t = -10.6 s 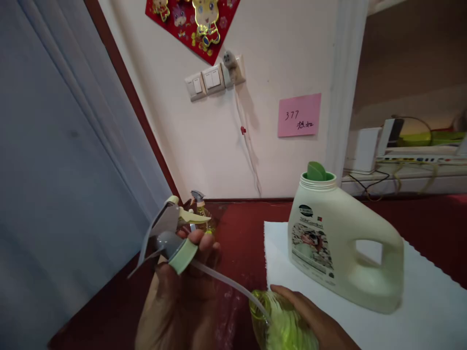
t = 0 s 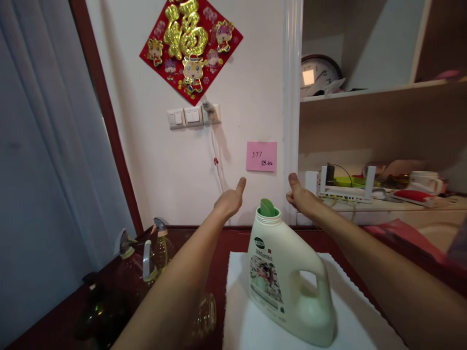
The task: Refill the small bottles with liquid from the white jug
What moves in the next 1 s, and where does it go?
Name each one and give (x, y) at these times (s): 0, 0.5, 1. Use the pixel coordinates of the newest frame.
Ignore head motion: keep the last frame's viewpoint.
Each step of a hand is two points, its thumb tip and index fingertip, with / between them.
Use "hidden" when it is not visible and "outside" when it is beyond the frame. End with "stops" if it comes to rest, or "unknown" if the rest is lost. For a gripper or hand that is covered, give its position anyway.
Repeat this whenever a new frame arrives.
left hand: (245, 176)/(241, 204) (242, 186)/(244, 207) outside

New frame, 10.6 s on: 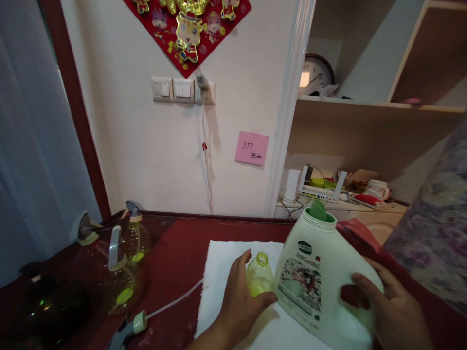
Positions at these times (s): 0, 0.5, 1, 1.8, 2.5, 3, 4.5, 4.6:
white detergent jug with green spout: (329, 282) (321, 281) (318, 281) (345, 271) (318, 278) hidden (346, 272) (345, 272)
small ribbed yellow bottle: (260, 278) (260, 278) (259, 278) (275, 284) (262, 277) (263, 279) (260, 285) (259, 284)
left hand: (269, 297)/(249, 253) (273, 292)/(251, 254) (265, 283)/(249, 253) (226, 238)/(241, 288) (269, 292)/(263, 256) (271, 293)/(265, 259) (270, 264)/(268, 253) (270, 264)/(268, 253)

